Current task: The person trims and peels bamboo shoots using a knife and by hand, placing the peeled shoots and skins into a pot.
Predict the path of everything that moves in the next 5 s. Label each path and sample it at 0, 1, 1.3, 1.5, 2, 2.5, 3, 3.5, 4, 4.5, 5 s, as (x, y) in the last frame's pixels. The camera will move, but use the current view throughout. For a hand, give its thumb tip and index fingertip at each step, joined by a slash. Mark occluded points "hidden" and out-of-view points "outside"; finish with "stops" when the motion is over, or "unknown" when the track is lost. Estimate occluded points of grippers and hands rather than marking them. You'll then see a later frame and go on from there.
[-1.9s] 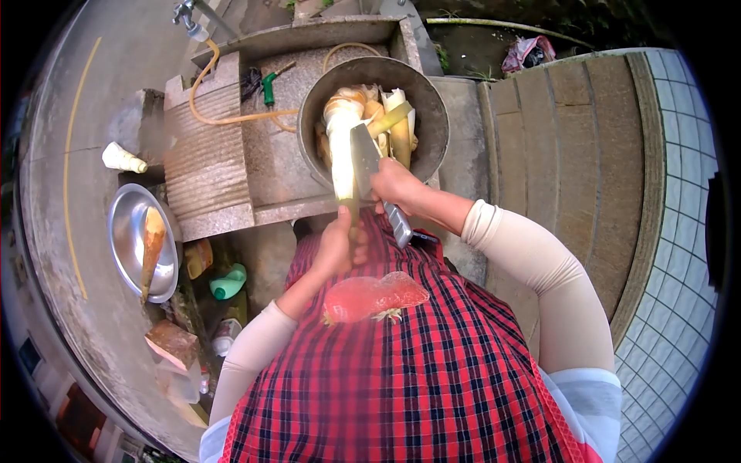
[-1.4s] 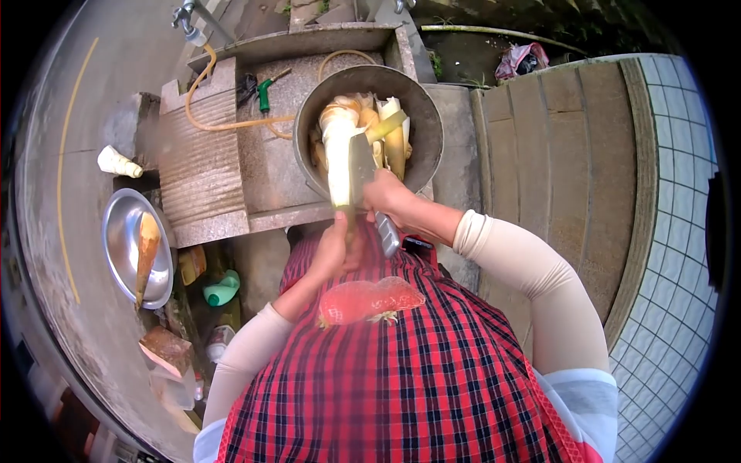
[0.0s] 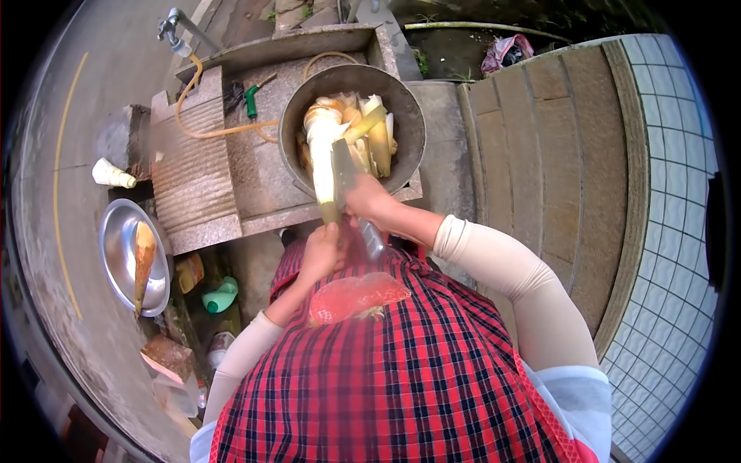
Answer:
steel cleaver knife: (350, 189) (209, 176) (209, 196) (204, 197) (220, 193) stops
left hand: (332, 221)/(341, 237) (307, 232)/(322, 238) (237, 279)/(245, 277) (217, 266)/(225, 266) (306, 167)/(304, 162) (332, 159)/(324, 163) (337, 161)/(330, 166) (329, 166)/(335, 167) (332, 165)/(338, 164) (349, 164)/(344, 174) (338, 187)/(340, 194)
right hand: (348, 199)/(344, 203) (225, 201)/(225, 187) (219, 211)/(211, 199) (211, 218)/(215, 219) (328, 212)/(327, 224) (320, 222)/(325, 222) (324, 214)/(326, 221) (339, 203)/(342, 209) (369, 192)/(375, 203) (345, 200)/(344, 201) (360, 185)/(347, 199)

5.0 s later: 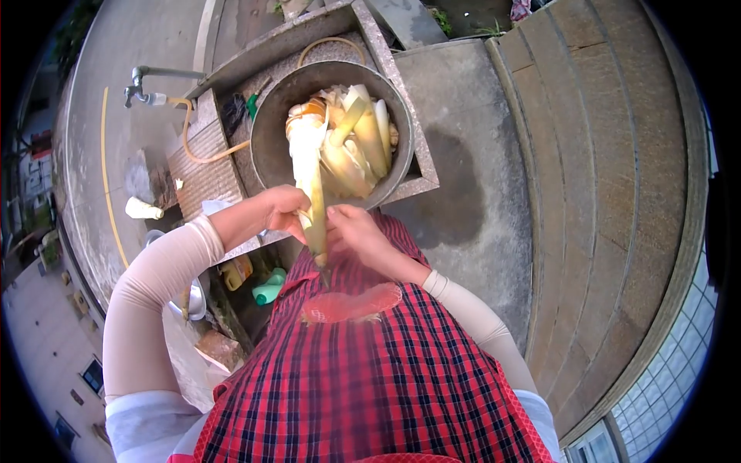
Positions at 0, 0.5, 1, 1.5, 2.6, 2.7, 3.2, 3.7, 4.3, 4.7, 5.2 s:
steel cleaver knife: (220, 208) (220, 208) (220, 208) (220, 208) (246, 176) (318, 199) (338, 215) (338, 225) stops
partly peeled bamboo shoot with green tip: (308, 179) (309, 175) (313, 178) (329, 178) (333, 182) (331, 178) (329, 176) stops
small strip of white bamboo skin: (303, 218) (296, 200) (289, 211) (313, 216) (321, 228) (318, 229) (314, 224) stops
left hand: (311, 209)/(322, 211) (305, 210)/(315, 196) (296, 220)/(290, 197) (323, 222)/(333, 216) (323, 221)/(336, 227) (320, 218)/(334, 229) (325, 224)/(337, 224) (323, 225)/(327, 228) stops
right hand: (328, 207)/(319, 222) (293, 183)/(305, 201) (302, 183)/(302, 193) (279, 167)/(302, 167) (250, 205)/(283, 208) (322, 217)/(343, 234) (344, 225)/(359, 230) (340, 228)/(354, 237) (345, 236)/(357, 242) (350, 242)/(359, 250) (354, 245)/(357, 249)

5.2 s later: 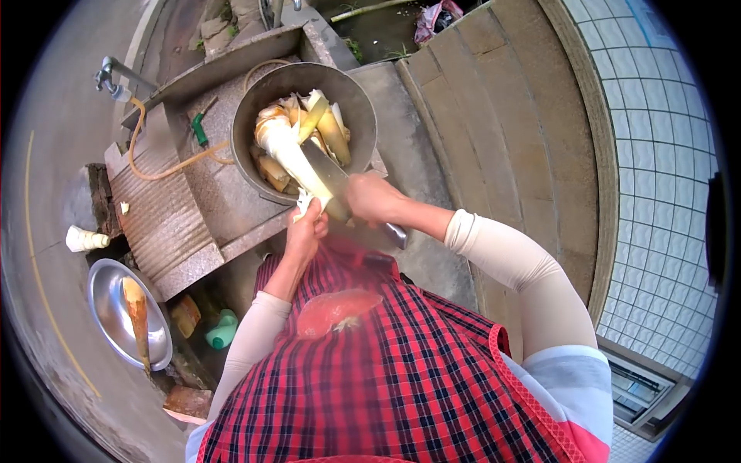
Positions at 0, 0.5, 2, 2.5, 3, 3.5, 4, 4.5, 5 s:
steel cleaver knife: (340, 189) (347, 181) (341, 178) (339, 183) (326, 179) (339, 177) (337, 179) (343, 191) (356, 202)
right hand: (358, 201)/(358, 208) (361, 194)/(367, 198) (346, 182)/(356, 190) (346, 185)/(356, 195) (336, 192)/(344, 193) (343, 180)/(346, 192) (342, 181)/(346, 191) (353, 196)/(362, 206) (368, 207)/(375, 216)

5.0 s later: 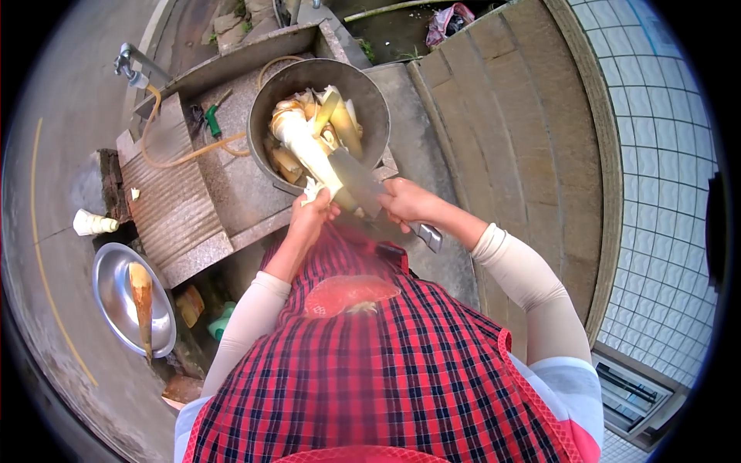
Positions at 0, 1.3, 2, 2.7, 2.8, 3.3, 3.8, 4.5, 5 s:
steel cleaver knife: (369, 193) (367, 272) (175, 235) (192, 245) stops
small strip of white bamboo skin: (311, 190) (185, 311) (159, 339) (240, 283) (274, 312) (341, 355) (347, 361) (354, 362) (338, 255)
left hand: (326, 189)/(333, 192) (192, 309)/(197, 308) (154, 336)/(159, 335) (269, 319)/(272, 319) (309, 354)/(311, 351) (379, 397)/(379, 391) (386, 401)/(386, 397) (387, 399)/(385, 397) (264, 377)/(268, 345)
right hand: (381, 198)/(387, 208) (378, 291)/(383, 289) (182, 264)/(180, 253) (357, 387)/(356, 384) (361, 390)/(361, 384) (372, 389)/(357, 368) (376, 388)/(355, 365) (367, 384)/(356, 364) (392, 350)/(389, 352)

